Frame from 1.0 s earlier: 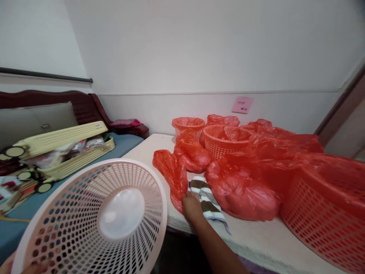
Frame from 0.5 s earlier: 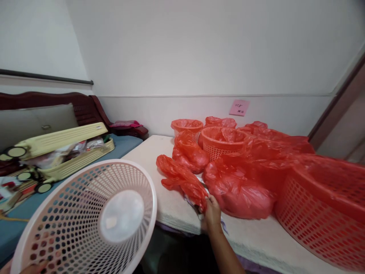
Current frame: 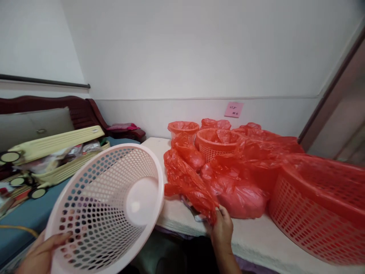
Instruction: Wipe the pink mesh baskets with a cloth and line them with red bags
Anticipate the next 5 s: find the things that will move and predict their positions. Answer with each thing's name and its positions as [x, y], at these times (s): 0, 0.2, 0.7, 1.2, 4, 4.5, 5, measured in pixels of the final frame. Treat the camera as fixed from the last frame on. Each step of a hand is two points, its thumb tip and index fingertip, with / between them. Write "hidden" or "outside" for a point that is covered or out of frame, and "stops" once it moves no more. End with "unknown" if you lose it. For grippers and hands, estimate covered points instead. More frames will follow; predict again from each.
pale pink mesh basket: [111, 207] [127, 205] [140, 195] [142, 204] [144, 184] [153, 184] [162, 183]
red plastic bag: [189, 184] [197, 192] [199, 203] hidden [223, 204] [254, 173] [214, 99]
left hand: [80, 234]/[75, 210] [98, 216]/[96, 197] [107, 195]/[103, 183] [103, 204]/[101, 191] [115, 181]/[115, 176] [121, 178]/[121, 176] [130, 167]/[132, 169]
right hand: [215, 206]/[213, 206] [226, 222]/[223, 219] [220, 231]/[218, 227] unknown

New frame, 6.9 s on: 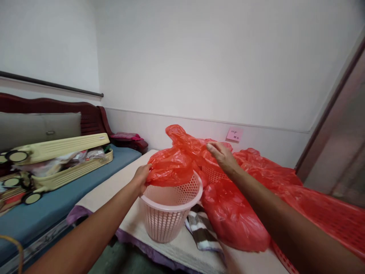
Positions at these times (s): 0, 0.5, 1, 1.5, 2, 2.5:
red plastic bag: [174, 160] [179, 175] [183, 170] [188, 173] [181, 177] [177, 185]
left hand: [155, 161]/[157, 165] [164, 159]/[172, 162] [167, 168]/[163, 156] [165, 178]/[163, 177] unknown
right hand: [206, 145]/[205, 147] [200, 168]/[199, 165] [203, 169]/[201, 168] [223, 154]/[223, 155] [167, 188]/[165, 192] [152, 220]/[157, 209]

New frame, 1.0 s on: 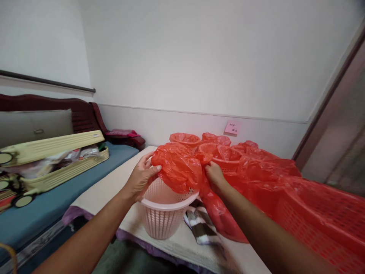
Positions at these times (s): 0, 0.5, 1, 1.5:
red plastic bag: [179, 166] [185, 169] [177, 173] [174, 182]
left hand: [161, 165]/[158, 152] [161, 175]/[159, 175] unknown
right hand: [200, 164]/[199, 163] [221, 148]/[222, 149] [161, 186]/[160, 191] [146, 222]/[153, 209]

